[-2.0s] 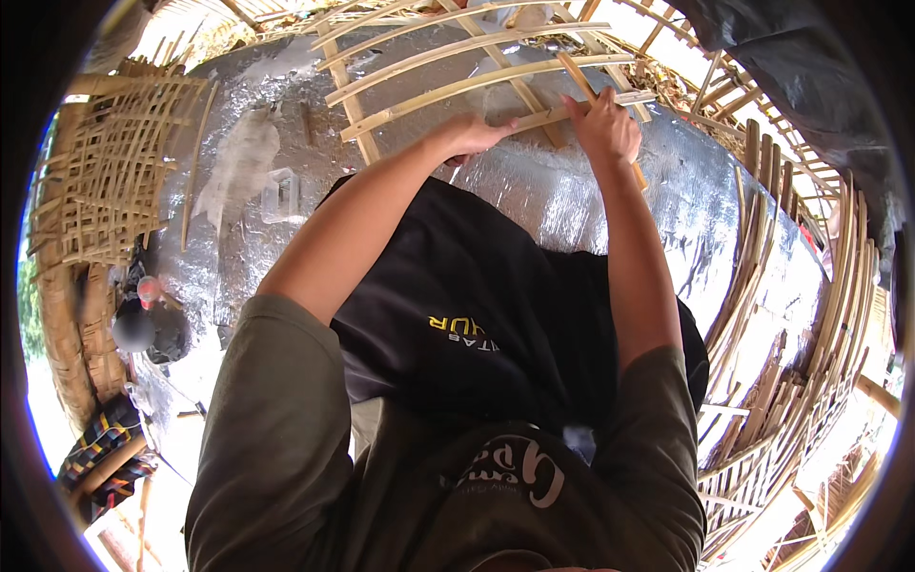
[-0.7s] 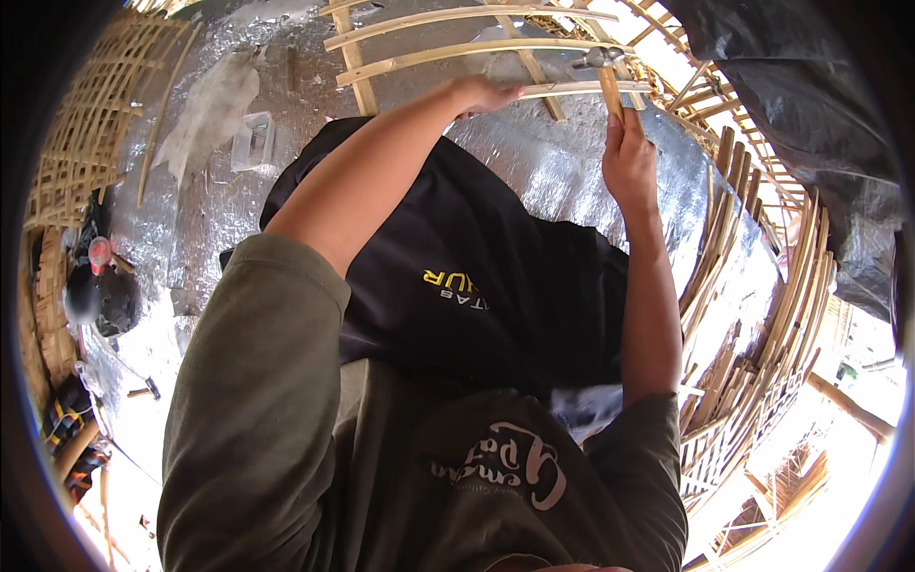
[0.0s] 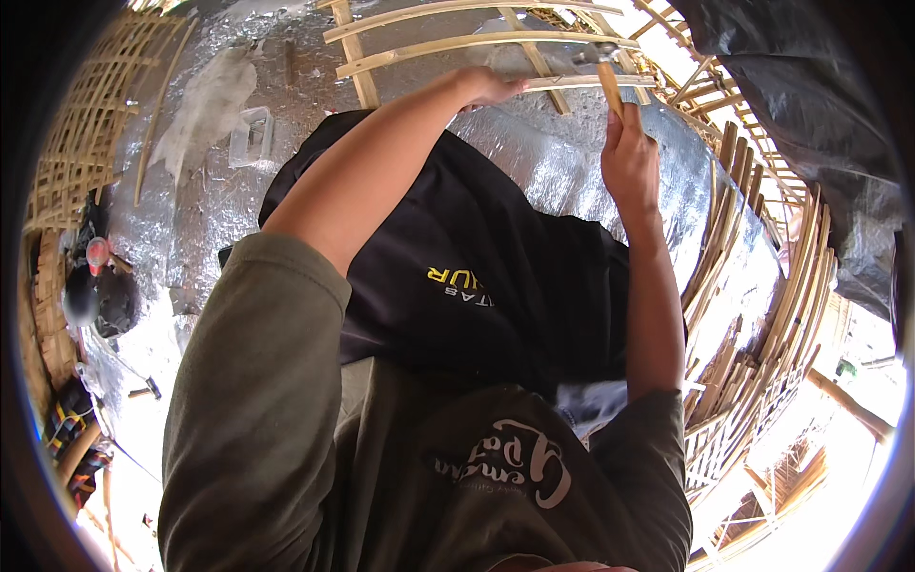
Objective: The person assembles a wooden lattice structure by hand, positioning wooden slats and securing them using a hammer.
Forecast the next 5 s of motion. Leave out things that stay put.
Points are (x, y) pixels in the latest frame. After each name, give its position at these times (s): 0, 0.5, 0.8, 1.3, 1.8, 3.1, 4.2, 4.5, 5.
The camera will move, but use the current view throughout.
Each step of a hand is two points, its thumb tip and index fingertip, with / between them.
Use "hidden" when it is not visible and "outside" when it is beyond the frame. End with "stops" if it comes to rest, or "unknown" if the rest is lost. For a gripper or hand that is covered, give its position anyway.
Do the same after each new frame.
bamboo slat lattice panel: (503, 26) (512, 31) (512, 33) (505, 34) (508, 40) (513, 44) stops
right hand: (613, 115)/(618, 118) (621, 119)/(627, 122) (616, 121)/(623, 123) (597, 124)/(605, 123) (612, 126)/(615, 126) stops

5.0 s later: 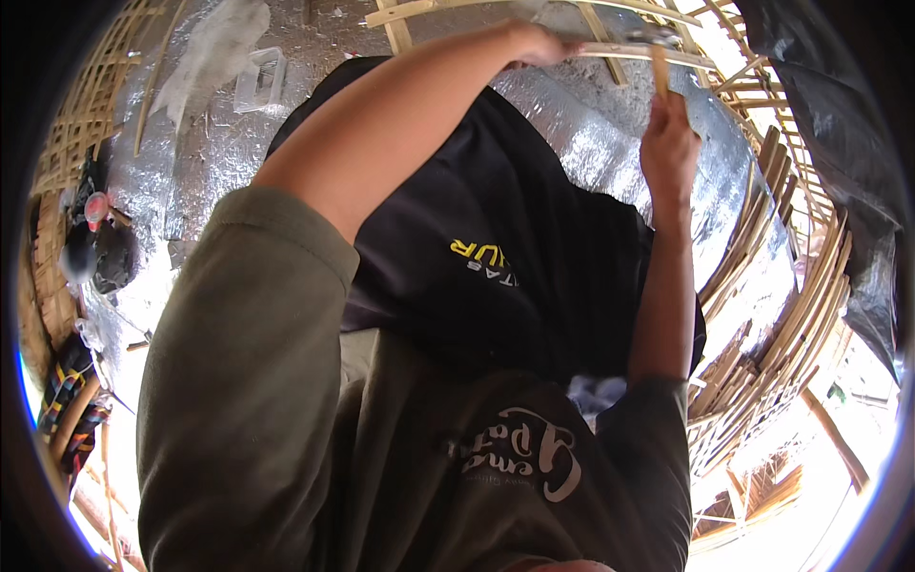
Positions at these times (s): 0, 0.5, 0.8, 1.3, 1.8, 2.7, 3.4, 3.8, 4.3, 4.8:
bamboo slat lattice panel: (565, 9) (567, 5) (559, 7) (565, 4) (561, 8) outside outside outside outside outside
wooden-handled hammer: (662, 96) (689, 104) (654, 90) (683, 97) (653, 88) (720, 242) (701, 233) (701, 213) (725, 185) (682, 201)
left hand: (597, 50)/(553, 51) (599, 51)/(559, 50) (593, 47)/(555, 45) (601, 52)/(551, 60) (590, 52)/(554, 56) (568, 42)/(511, 59) (647, 44)/(601, 34) (635, 81)/(609, 62) (622, 100)/(599, 80) (619, 109)/(597, 94)
right hand: (662, 105)/(669, 105) (669, 103)/(671, 105) (661, 102)/(665, 102) (659, 104)/(663, 104) (658, 102)/(662, 103) (741, 222)/(727, 222) (715, 224)/(712, 223) (709, 202)/(701, 198) (721, 193)/(722, 191) (715, 230)/(727, 220)

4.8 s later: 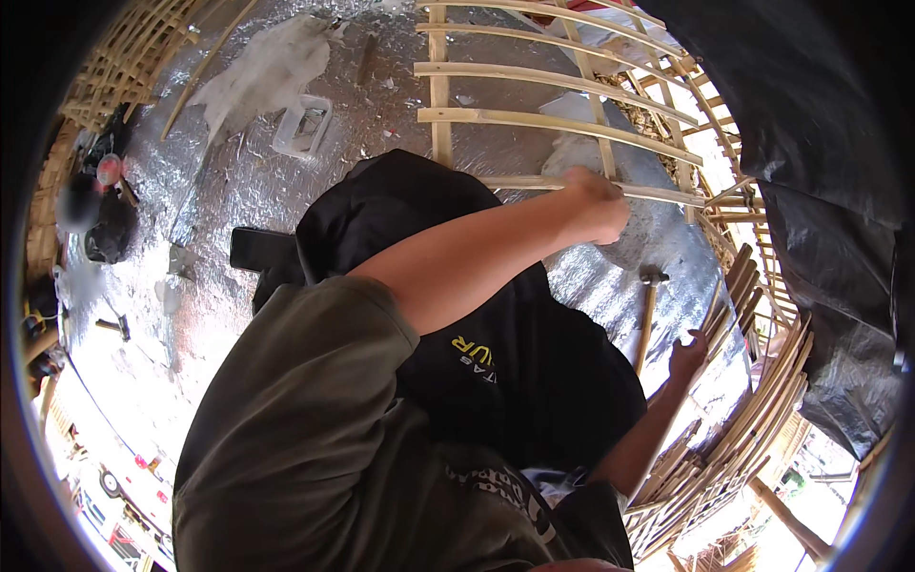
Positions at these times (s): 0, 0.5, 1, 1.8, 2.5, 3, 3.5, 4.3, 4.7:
bamboo slat lattice panel: (579, 77) (578, 82) (595, 105) (577, 123) (583, 107) (599, 95) (588, 74) stops
left hand: (610, 237)/(594, 221) (599, 236)/(603, 224) (605, 233)/(600, 219) (615, 232)/(603, 204) (611, 240)/(599, 210) (605, 191)/(585, 163) (596, 199)/(576, 176) stops
right hand: (674, 341)/(687, 333) (664, 368)/(675, 366) (668, 403)/(669, 398) (615, 469)/(605, 474) (589, 478)/(585, 479) (698, 388)/(703, 388) (638, 315)/(640, 310) (628, 316)/(631, 308) (628, 315)/(632, 308)

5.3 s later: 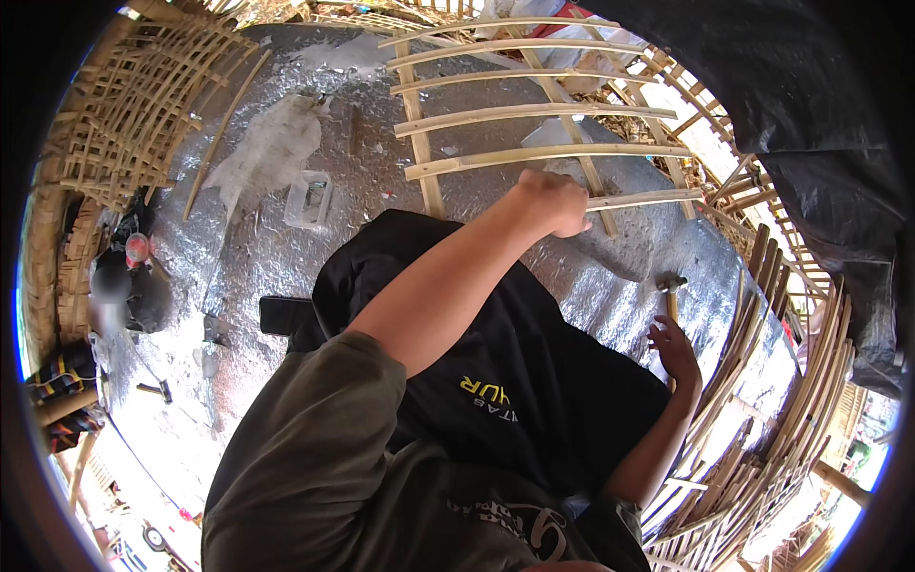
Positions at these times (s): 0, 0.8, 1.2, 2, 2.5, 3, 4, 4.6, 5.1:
left hand: (586, 226)/(566, 205) (563, 223)/(553, 184) (558, 237)/(546, 170) (546, 217)/(545, 195) (545, 213)/(547, 194) (554, 222)/(550, 203) (569, 142)/(538, 124) (583, 139)/(543, 157) (574, 140)/(544, 145)

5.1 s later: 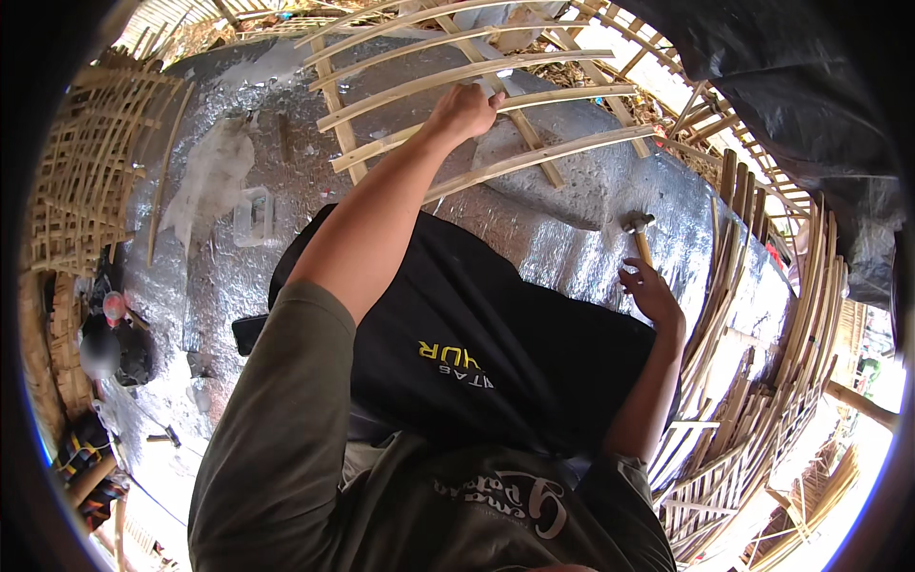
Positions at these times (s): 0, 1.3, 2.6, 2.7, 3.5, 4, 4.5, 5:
wooden-handled hammer: (645, 255) (646, 259) (650, 226) (642, 219) (639, 220) (638, 221) (643, 221) (644, 212)
left hand: (505, 96)/(476, 108) (527, 98)/(511, 95) (526, 100)/(498, 90) (523, 101)/(495, 90) (529, 99)/(501, 88) (523, 100)/(494, 95) (521, 94)/(498, 92) (515, 77)/(515, 76)
right hand: (621, 273)/(626, 263) (627, 275)/(642, 271) (648, 211)/(634, 211) (641, 206)/(625, 206) (640, 212)/(621, 206) (636, 212)/(619, 203) (644, 210)/(625, 202) (645, 205)/(622, 192)

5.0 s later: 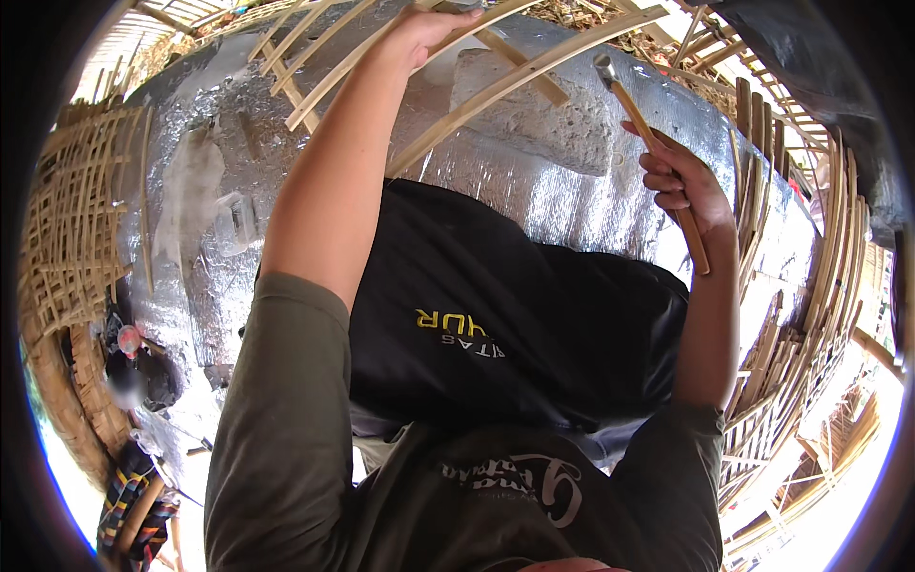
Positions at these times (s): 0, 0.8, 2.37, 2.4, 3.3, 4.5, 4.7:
bamboo slat lattice panel: (443, 20) outside hidden hidden (749, 154) (600, 33) (636, 5)
wooden-handled hammer: (659, 154) (708, 195) (714, 214) (712, 220) hidden hidden hidden
left hand: (483, 15)/(484, 14) outside/(485, 3) unknown
right hand: (659, 145)/(630, 130) (712, 178)/(701, 169) (719, 221)/(723, 209) (713, 227)/(718, 213) unknown

